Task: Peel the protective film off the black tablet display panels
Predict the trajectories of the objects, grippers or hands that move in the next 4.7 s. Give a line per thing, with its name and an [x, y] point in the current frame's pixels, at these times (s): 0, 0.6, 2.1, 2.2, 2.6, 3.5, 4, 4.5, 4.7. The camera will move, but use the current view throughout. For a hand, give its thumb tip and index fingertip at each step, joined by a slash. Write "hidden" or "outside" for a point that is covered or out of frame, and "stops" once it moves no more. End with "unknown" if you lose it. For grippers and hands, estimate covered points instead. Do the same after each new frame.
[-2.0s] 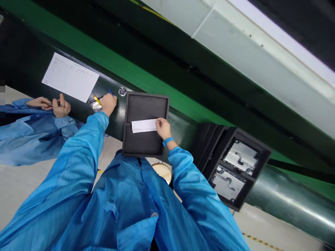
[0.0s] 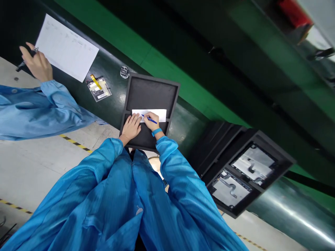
blue ballpoint pen: [150, 119] [155, 117] [109, 84] stops
black pen: [27, 59] [27, 59] hidden hidden hidden [154, 119] stops
left hand: [140, 126]/[141, 117] [140, 126]/[141, 118] [86, 90]/[80, 87] [88, 90]/[84, 88] [96, 103]/[99, 105] [138, 124]/[141, 117] stops
right hand: [145, 116]/[145, 118] [148, 111]/[148, 114] [150, 135]/[147, 131] [149, 134]/[146, 130] [137, 127]/[134, 118] [147, 113]/[145, 114] [146, 115]/[145, 117] stops

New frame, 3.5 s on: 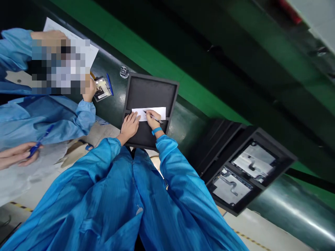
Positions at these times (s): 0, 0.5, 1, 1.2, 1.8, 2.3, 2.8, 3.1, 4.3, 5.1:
folded white paper slip: [149, 114] [149, 113] [149, 114] [148, 113] [149, 114] [148, 113] [148, 114] [148, 113] [148, 113] [174, 143]
black pen: [154, 118] [154, 119] [156, 119] [156, 119] [158, 120] [160, 120] [161, 122] [162, 122] [163, 123] [206, 147]
left hand: [138, 123]/[141, 116] [137, 123]/[141, 116] [138, 123]/[140, 116] [137, 123]/[141, 116] [137, 123]/[140, 116] [137, 123]/[140, 116] [137, 124]/[140, 116] [137, 123]/[140, 116] [138, 119]/[139, 113] [175, 141]/[172, 139]
right hand: [147, 112]/[145, 113] [146, 114]/[145, 116] [149, 112]/[147, 114] [149, 114]/[147, 115] [152, 114]/[151, 115] [154, 114]/[152, 114] [156, 115]/[154, 115] [156, 116]/[154, 116] [159, 115]/[156, 115] [189, 141]/[191, 130]

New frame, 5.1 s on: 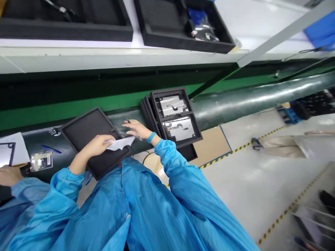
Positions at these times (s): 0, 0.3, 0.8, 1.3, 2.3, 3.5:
folded white paper slip: [120, 143] [142, 134] [172, 104] [174, 104] hidden [178, 107]
black pen: [133, 128] [168, 132] [186, 115] [174, 114] hidden [186, 118]
left hand: [112, 142]/[115, 142] [130, 127]/[133, 121] [135, 133]/[133, 127] [125, 157]/[120, 153] [173, 131]/[171, 124] [174, 132]/[178, 126]
right hand: [126, 133]/[122, 127] [155, 127]/[151, 130] [185, 110]/[184, 109] [175, 115]/[171, 113] unknown

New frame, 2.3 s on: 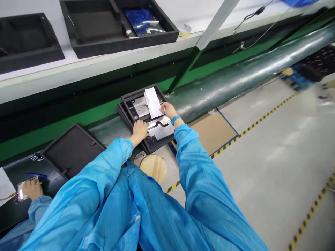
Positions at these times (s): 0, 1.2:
left hand: [149, 131]/[146, 125] [150, 133]/[154, 126]

